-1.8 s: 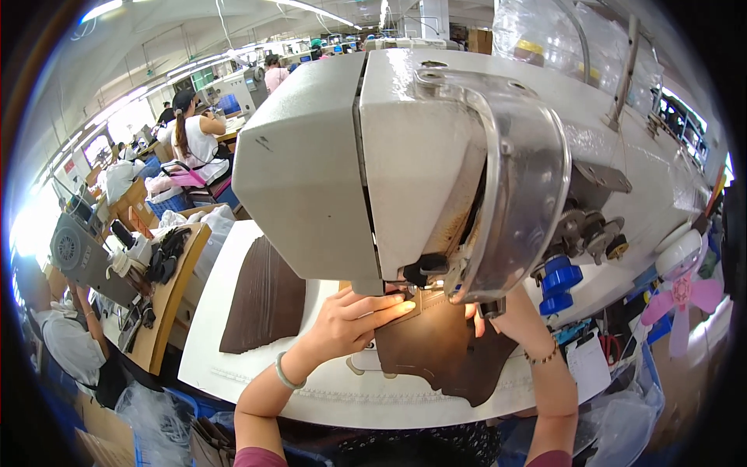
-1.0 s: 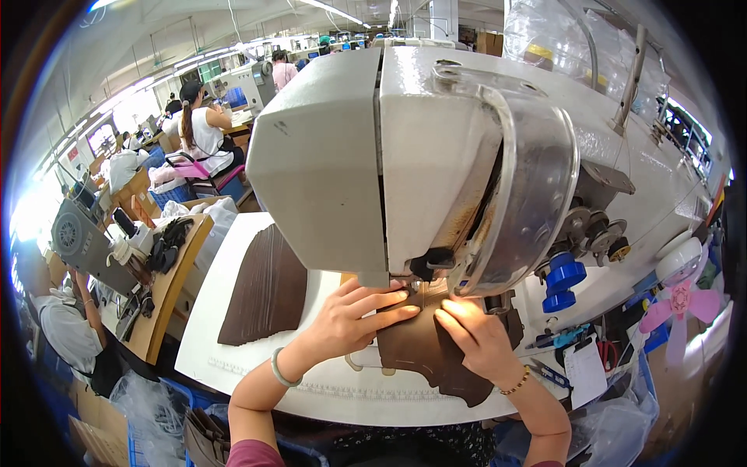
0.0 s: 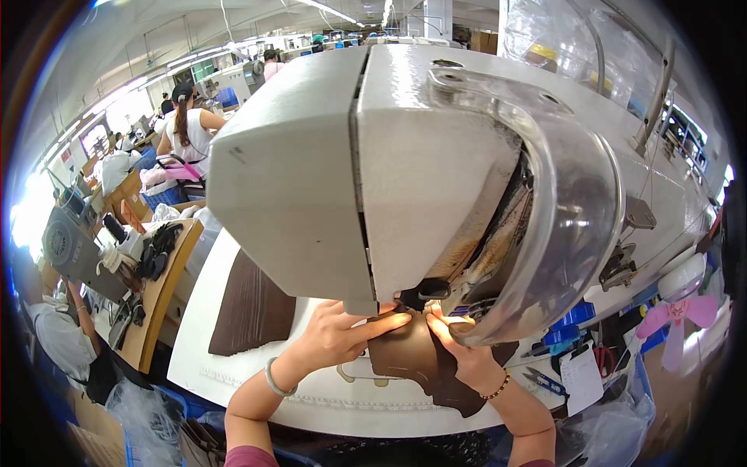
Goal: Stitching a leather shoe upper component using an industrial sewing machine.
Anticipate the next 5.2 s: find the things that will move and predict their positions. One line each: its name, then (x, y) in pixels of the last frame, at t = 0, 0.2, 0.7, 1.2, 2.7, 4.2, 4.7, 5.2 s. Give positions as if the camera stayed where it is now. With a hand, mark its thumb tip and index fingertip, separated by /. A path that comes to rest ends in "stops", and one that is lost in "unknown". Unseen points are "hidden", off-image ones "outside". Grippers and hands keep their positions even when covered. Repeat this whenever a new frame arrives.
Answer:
brown leather shoe upper with strip: (406, 346) (406, 345) (405, 335) (408, 332) (414, 332) (406, 320) stops
left hand: (364, 333)/(403, 316) (364, 331)/(400, 314) (372, 322)/(392, 306) (369, 321)/(384, 303) (375, 321)/(385, 296) (384, 338)/(409, 313) stops
right hand: (442, 341)/(431, 320) (445, 344)/(429, 316) (449, 331)/(431, 308) (436, 333)/(435, 310) (711, 248)/(704, 236) (706, 244)/(697, 232) (706, 249)/(701, 236) (704, 267)/(704, 256)

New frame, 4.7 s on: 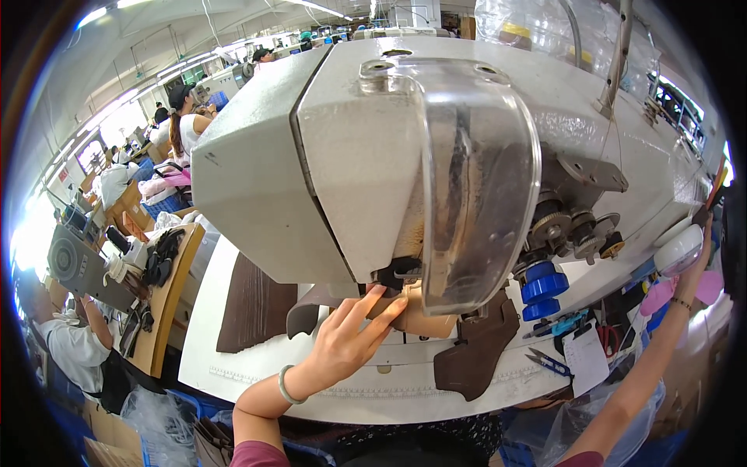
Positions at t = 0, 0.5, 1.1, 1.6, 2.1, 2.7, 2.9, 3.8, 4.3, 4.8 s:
brown leather shoe upper with strip: (403, 309) (398, 311) (392, 300) (385, 300) (381, 294) (389, 302) (390, 301) (386, 297) (300, 306) (301, 306)
left hand: (380, 323)/(402, 298) (380, 324)/(398, 302) (382, 320)/(398, 302) (381, 326)/(395, 303) (385, 321)/(396, 307) (380, 327)/(399, 315) (385, 322)/(397, 311) (387, 311)/(392, 301) (379, 300)/(381, 298) (374, 302)/(377, 299)
right hand: (707, 224)/(701, 210) (705, 242)/(705, 231) (466, 261)/(464, 287) (475, 317)/(470, 302) (427, 326)/(425, 325) (432, 335)/(433, 325) (433, 330)/(434, 319) (438, 319)/(436, 308) (456, 309)/(454, 292) (456, 317)/(456, 299)

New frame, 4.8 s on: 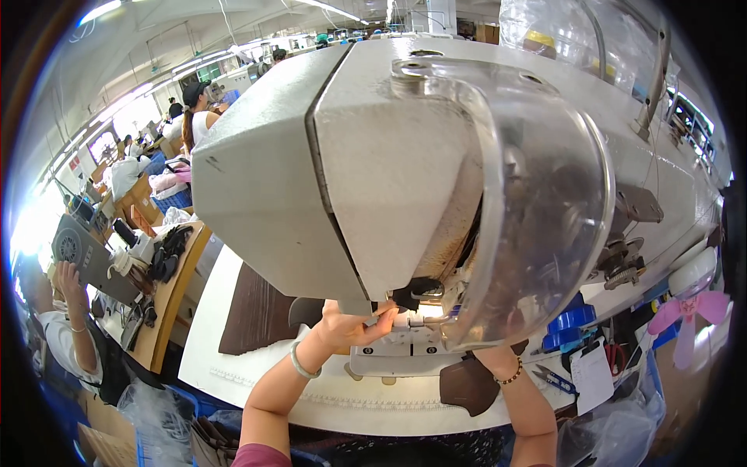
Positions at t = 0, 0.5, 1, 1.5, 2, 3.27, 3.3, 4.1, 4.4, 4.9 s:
brown leather shoe upper with strip: (308, 312) (307, 312) (305, 308) (143, 357) outside hidden hidden hidden hidden hidden
brown leather strip: hidden hidden hidden hidden hidden (269, 296) (269, 296) (341, 345) (346, 339) (316, 389)
brown leather shoe upper with round dial: (473, 379) (473, 379) (473, 379) (473, 379) (473, 379) (473, 379) (473, 379) (473, 379) (492, 359) (529, 385)
left hand: (383, 311)/(387, 308) (381, 317)/(389, 312) (346, 260)/(367, 252) (119, 379)/(114, 363) outside (284, 282)/(272, 271) (294, 277)/(278, 262) (328, 317)/(333, 301) (330, 300)/(359, 280) (300, 339)/(297, 318)
right hand: (466, 330)/(467, 311) (457, 317)/(454, 315) (458, 304)/(461, 295) (506, 279)/(511, 265) (503, 277)/(502, 261) (522, 274)/(530, 258) (518, 276)/(526, 260) (482, 290)/(516, 254) (491, 278)/(522, 255) (529, 291)/(527, 282)

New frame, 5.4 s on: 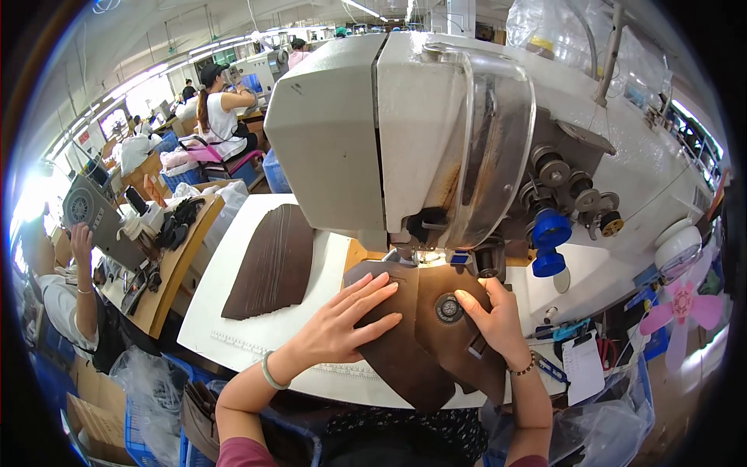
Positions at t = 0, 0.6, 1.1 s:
brown leather strip: (391, 344) (402, 353) (411, 355)
left hand: (368, 344)/(399, 315) (376, 348)/(415, 303) (371, 349)/(419, 302)
right hand: (458, 296)/(468, 293) (453, 297)/(464, 298) (461, 295)/(453, 295)

